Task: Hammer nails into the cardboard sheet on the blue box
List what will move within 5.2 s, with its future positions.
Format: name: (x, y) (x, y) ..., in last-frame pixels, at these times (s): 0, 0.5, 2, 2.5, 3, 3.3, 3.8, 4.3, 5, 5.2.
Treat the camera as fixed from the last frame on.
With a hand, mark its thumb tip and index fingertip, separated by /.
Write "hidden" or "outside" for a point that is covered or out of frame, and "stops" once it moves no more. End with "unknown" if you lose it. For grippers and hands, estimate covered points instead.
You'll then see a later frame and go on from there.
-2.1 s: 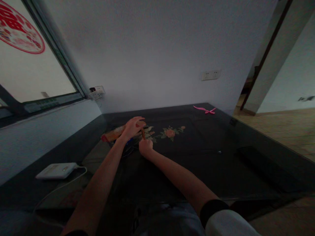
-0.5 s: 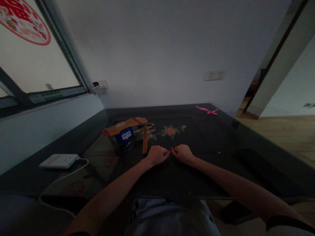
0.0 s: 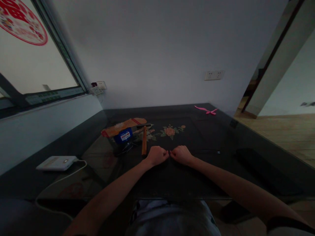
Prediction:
left hand: (168, 152)/(164, 157) (169, 152)/(165, 158) (167, 156)/(166, 159) (166, 155)/(166, 160) (168, 156)/(169, 158) (168, 157)/(169, 159) (168, 157)/(169, 158) (168, 156)/(170, 156) stops
right hand: (170, 152)/(175, 157) (169, 151)/(174, 156) (175, 153)/(174, 156) (175, 151)/(173, 154) (177, 150)/(175, 155) (177, 150)/(175, 154) (175, 149)/(172, 153) (174, 152)/(171, 154) stops

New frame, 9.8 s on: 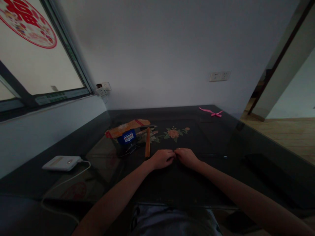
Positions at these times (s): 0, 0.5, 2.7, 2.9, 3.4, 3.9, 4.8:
wooden-handled hammer: (148, 138) (148, 138) (153, 131) (159, 132) (189, 147) (207, 154) (206, 160)
brown cardboard sheet with red print: (127, 127) (127, 127) (133, 124) (140, 120) (171, 130) (178, 134) (175, 135)
blue box with white label: (127, 138) (127, 138) (128, 137) (136, 133) (162, 142) (169, 147) (169, 146)
left hand: (172, 159)/(175, 159) (172, 160)/(176, 160) (129, 134)/(125, 124) (135, 131)/(132, 119) (161, 141)/(162, 126) (169, 146)/(171, 130) (139, 152)/(142, 145)
right hand: (178, 155)/(176, 158) (178, 155)/(176, 158) (152, 134)/(151, 133) (160, 135)/(158, 130) (181, 138)/(179, 136) (197, 144)/(198, 141) (199, 148)/(199, 150)

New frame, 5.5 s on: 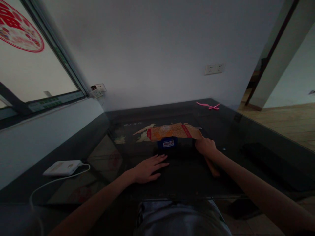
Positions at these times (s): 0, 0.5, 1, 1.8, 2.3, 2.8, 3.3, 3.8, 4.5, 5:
wooden-handled hammer: (206, 153) (206, 154) (206, 153) (206, 153) (206, 153) (208, 153) (207, 140) (207, 136) (208, 134) (202, 127)
metal nail: hidden hidden hidden (162, 148) (163, 147) (167, 148) (155, 125) stops
left hand: (160, 175)/(170, 164) (179, 166)/(185, 158) (165, 155)/(167, 154) (159, 154)/(162, 152) (160, 152)/(163, 152) (163, 149)/(165, 148) (155, 125)/(154, 125) stops
right hand: (198, 142)/(198, 144) (197, 142)/(198, 143) (196, 142)/(198, 141) (196, 142)/(197, 141) (196, 143)/(198, 142) (199, 147)/(198, 139) (208, 144)/(207, 141) (211, 139)/(210, 139) (217, 140)/(217, 140) (211, 135)/(211, 136)

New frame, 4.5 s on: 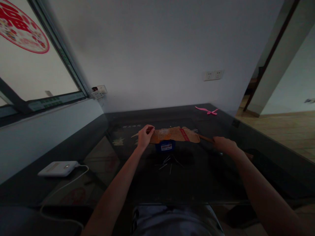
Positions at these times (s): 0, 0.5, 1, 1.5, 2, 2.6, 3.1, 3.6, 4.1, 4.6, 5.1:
wooden-handled hammer: (206, 138) (200, 131) (192, 114) (175, 112) (177, 115) (169, 123) (169, 120) (170, 125) (188, 121) (191, 125) (187, 130)
left hand: (154, 129)/(154, 129) (154, 129)/(154, 129) (153, 129)/(154, 128) (154, 129)/(155, 128) (155, 131)/(157, 130) (156, 131)/(157, 130) (156, 131)/(157, 131) (156, 131)/(157, 131) (155, 133)/(158, 128) (159, 164)/(161, 163) (163, 170)/(166, 170)
right hand: (214, 145)/(214, 144) (208, 139)/(209, 140) (195, 125)/(193, 123) (180, 124)/(182, 128) (182, 127)/(186, 129) (183, 130)/(187, 134) (183, 131)/(188, 135) (184, 134)/(188, 138) (188, 140)/(192, 144) (190, 144)/(193, 145) (186, 146)/(189, 147)

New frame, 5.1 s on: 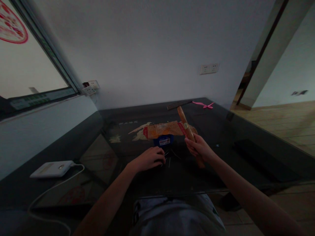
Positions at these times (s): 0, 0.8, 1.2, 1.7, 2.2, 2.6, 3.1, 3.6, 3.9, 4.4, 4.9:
wooden-handled hammer: (185, 123) (185, 123) (185, 123) (184, 124) (183, 124) (180, 125) (172, 114) (168, 118) (169, 116) (171, 120) (190, 118)
metal nail: hidden hidden (167, 151) (151, 119) (156, 124) (156, 124) (156, 124) (156, 124) (156, 125) (157, 125) hidden
left hand: (162, 164)/(165, 164) (168, 159)/(168, 158) (165, 152)/(166, 151) (149, 120)/(150, 119) (156, 123)/(156, 123) (155, 124)/(156, 123) (156, 125)/(156, 124) (156, 126)/(156, 125) (156, 126)/(157, 125) (156, 126)/(157, 124) (153, 140)/(157, 139)
right hand: (185, 139)/(188, 140) (184, 140)/(187, 141) (184, 140)/(187, 140) (184, 140)/(187, 141) (183, 141)/(186, 142) (179, 141)/(183, 142) (180, 130)/(182, 128) (180, 134)/(181, 131) (181, 133)/(182, 131) (180, 135)/(180, 132) (187, 137)/(189, 137)

